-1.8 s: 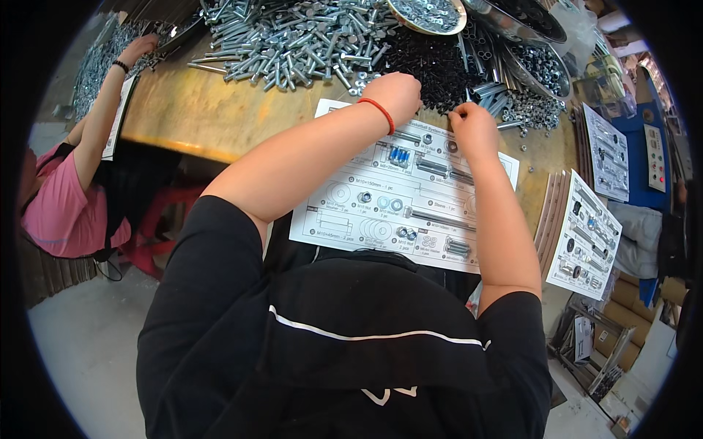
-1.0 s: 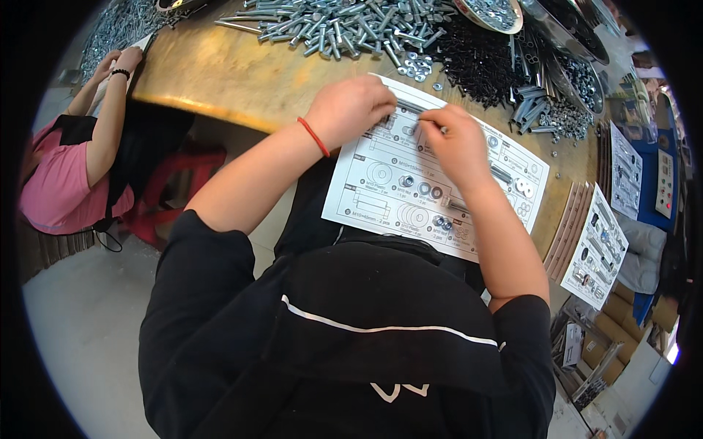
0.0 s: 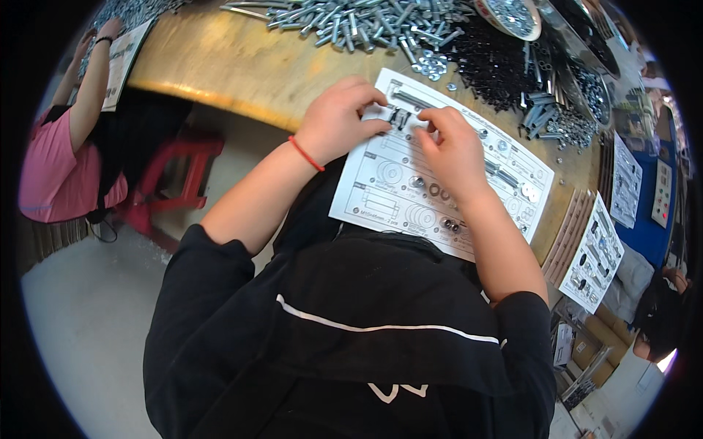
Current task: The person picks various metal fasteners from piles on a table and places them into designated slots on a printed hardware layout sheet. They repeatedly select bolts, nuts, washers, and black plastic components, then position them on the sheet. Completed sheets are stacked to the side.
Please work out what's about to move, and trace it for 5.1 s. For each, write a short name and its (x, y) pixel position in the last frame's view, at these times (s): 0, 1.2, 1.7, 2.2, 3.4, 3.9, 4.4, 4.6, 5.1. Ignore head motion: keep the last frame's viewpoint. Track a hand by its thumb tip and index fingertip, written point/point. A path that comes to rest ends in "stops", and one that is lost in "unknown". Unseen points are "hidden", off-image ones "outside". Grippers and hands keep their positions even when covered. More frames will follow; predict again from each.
small silver washers: hidden hidden hidden hidden hidden (429, 126) (449, 217) (447, 225) (451, 168)
left hand: (382, 124)/(382, 107) (398, 132)/(401, 128) (398, 132)/(399, 130) (368, 110)/(367, 102) (364, 98)/(364, 96) (427, 124)/(443, 142) (444, 233)/(449, 212) (445, 239)/(447, 218) (411, 196)/(415, 172)
right hand: (419, 131)/(421, 123) (503, 114)/(506, 114) (460, 113)/(460, 109) (416, 119)/(418, 116) outside (434, 142)/(437, 129) (449, 220)/(456, 205) (448, 224)/(454, 210) (451, 176)/(453, 158)

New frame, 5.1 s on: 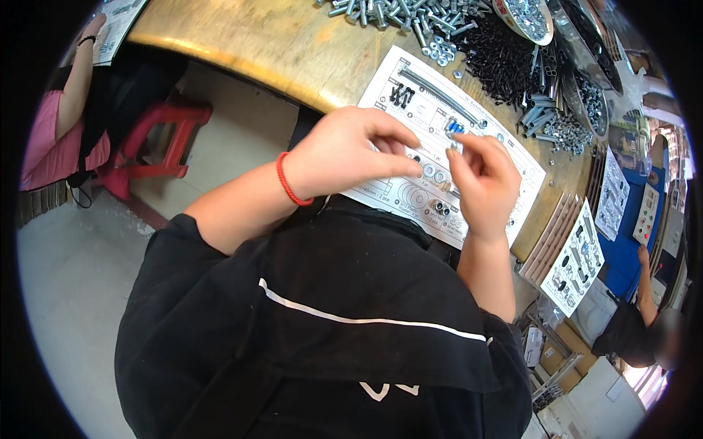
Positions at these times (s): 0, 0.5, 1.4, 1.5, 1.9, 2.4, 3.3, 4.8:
small silver washers: (454, 147) (422, 111) stops
short silver hex bolt: hidden hidden (351, 6) (351, 12) (378, 176) stops
short silver hex bolt: hidden hidden (381, 10) (417, 24) (385, 190) (376, 182) stops
left hand: (410, 171)/(415, 148) (341, 106)/(337, 90) (355, 3)/outside (352, 9)/(347, 6) (371, 175)/(379, 171) (358, 180)/(366, 163) (367, 170)/(373, 141) (392, 131)/(401, 125)
right hand: (450, 157)/(455, 140) (422, 123)/(427, 113) (376, 14)/(384, 9) (405, 32)/(415, 27) (386, 196)/(396, 195) (384, 190)/(393, 181) (383, 196)/(395, 177) (461, 179)/(466, 165)

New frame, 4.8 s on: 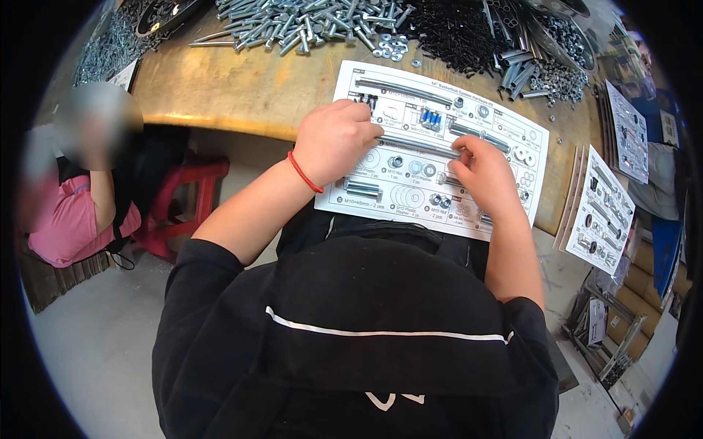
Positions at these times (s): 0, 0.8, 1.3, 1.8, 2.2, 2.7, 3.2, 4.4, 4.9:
long silver hex bolt: (417, 146) (403, 140) stops
silver metal sleeve: hidden hidden (532, 84) (466, 162) (474, 166) stops
medium silver bolt: hidden hidden hidden hidden hidden outside hidden (511, 126) (511, 126)
left hand: (369, 141)/(375, 132) (350, 141)/(348, 124) (346, 141)/(339, 115) (320, 109)/(310, 99) (324, 113)/(319, 107) (326, 117)/(324, 116) (322, 113)/(322, 117) (307, 106)/(305, 109) (310, 107)/(309, 110)
right hand: (457, 165)/(457, 149) (461, 154)/(464, 142) (533, 87)/(534, 78) (488, 173)/(491, 170) (532, 87)/(537, 69) outside unknown

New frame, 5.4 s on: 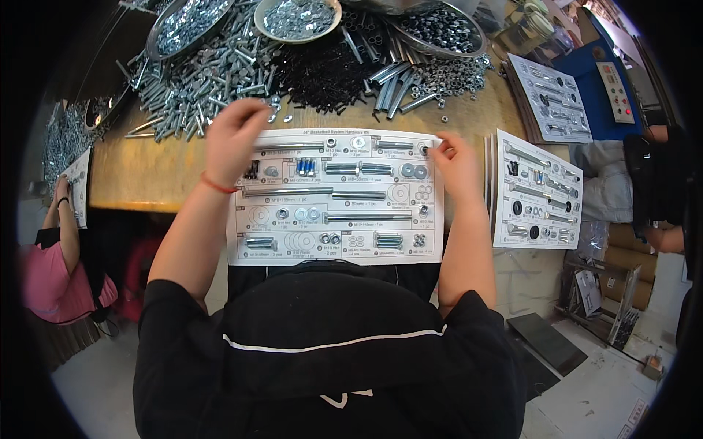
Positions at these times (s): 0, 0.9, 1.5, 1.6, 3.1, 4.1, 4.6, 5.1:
small silver nuts: hidden (454, 104) (459, 147) (459, 152) hidden hidden hidden hidden
small silver washers: hidden hidden hidden hidden hidden (272, 119) (276, 122) (288, 158)
left hand: (264, 113)/(268, 111) (432, 109)/(424, 107) (434, 113)/(432, 108) (434, 118)/(433, 114) (219, 165)/(216, 162) (222, 169)/(224, 171) (221, 169)/(224, 171) (219, 168)/(220, 163)
right hand: (430, 153)/(435, 140) (450, 109)/(453, 100) (451, 148)/(454, 144) (451, 155)/(454, 151) (339, 138)/(337, 125) (290, 108)/(290, 102) (295, 120)/(297, 115) (314, 154)/(312, 148)

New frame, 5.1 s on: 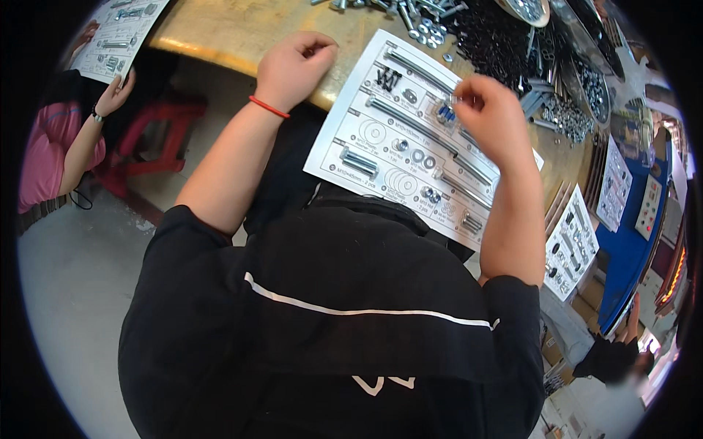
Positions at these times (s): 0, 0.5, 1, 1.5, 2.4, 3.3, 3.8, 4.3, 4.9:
small silver washers: (456, 100) (462, 225) (482, 234) (510, 226) stops
black plastic washers: hidden hidden hidden hidden (598, 37) (470, 182) (461, 221) (458, 211) (437, 187)
left hand: (331, 53)/(332, 49) (433, 195)/(447, 189) (438, 202)/(451, 194) (422, 195)/(436, 182) (422, 167)/(433, 157) (477, 181)/(482, 193) (458, 263)/(442, 240) (435, 245)/(450, 216) (404, 193)/(412, 164)
right hand: (457, 107)/(456, 99) (459, 218)/(456, 208) (453, 220)/(463, 208) (590, 138)/(601, 130) (590, 26)/(594, 30) (471, 197)/(483, 186) (455, 249)/(463, 222) (444, 240)/(449, 205) (433, 209)/(440, 185)

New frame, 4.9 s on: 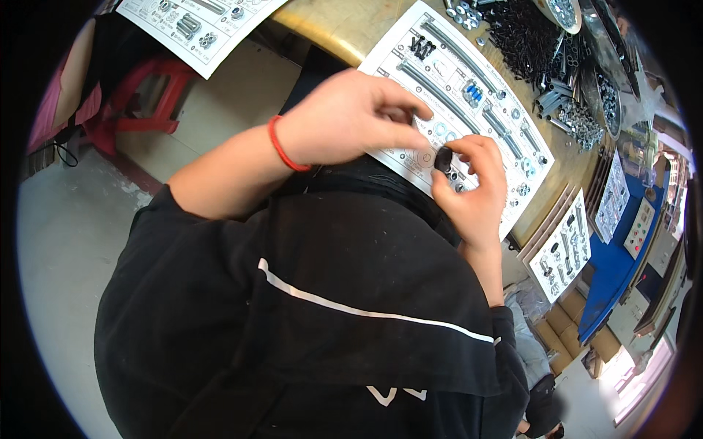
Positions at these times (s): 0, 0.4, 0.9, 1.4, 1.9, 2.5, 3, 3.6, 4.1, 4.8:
black plastic washers: (443, 159) (425, 154) (431, 164) (436, 173) stops
black plastic washer: hidden hidden hidden hidden hidden (633, 73) (553, 199) (513, 194) (508, 199) (516, 193)
left hand: (415, 148)/(426, 122) (401, 151)/(414, 131) (414, 126)/(418, 113) (400, 41)/(394, 30) (396, 42)/(392, 42) (396, 42)/(394, 42) (395, 37)/(386, 34) (397, 33)/(385, 30) stops
right hand: (439, 176)/(450, 151) (426, 168)/(438, 142) (419, 135)/(422, 109) (502, 105)/(504, 83) (601, 60)/(598, 47) (630, 72)/(626, 70) (551, 200)/(551, 199) (517, 196)/(519, 194) (511, 202)/(515, 201) (515, 200)/(521, 196)

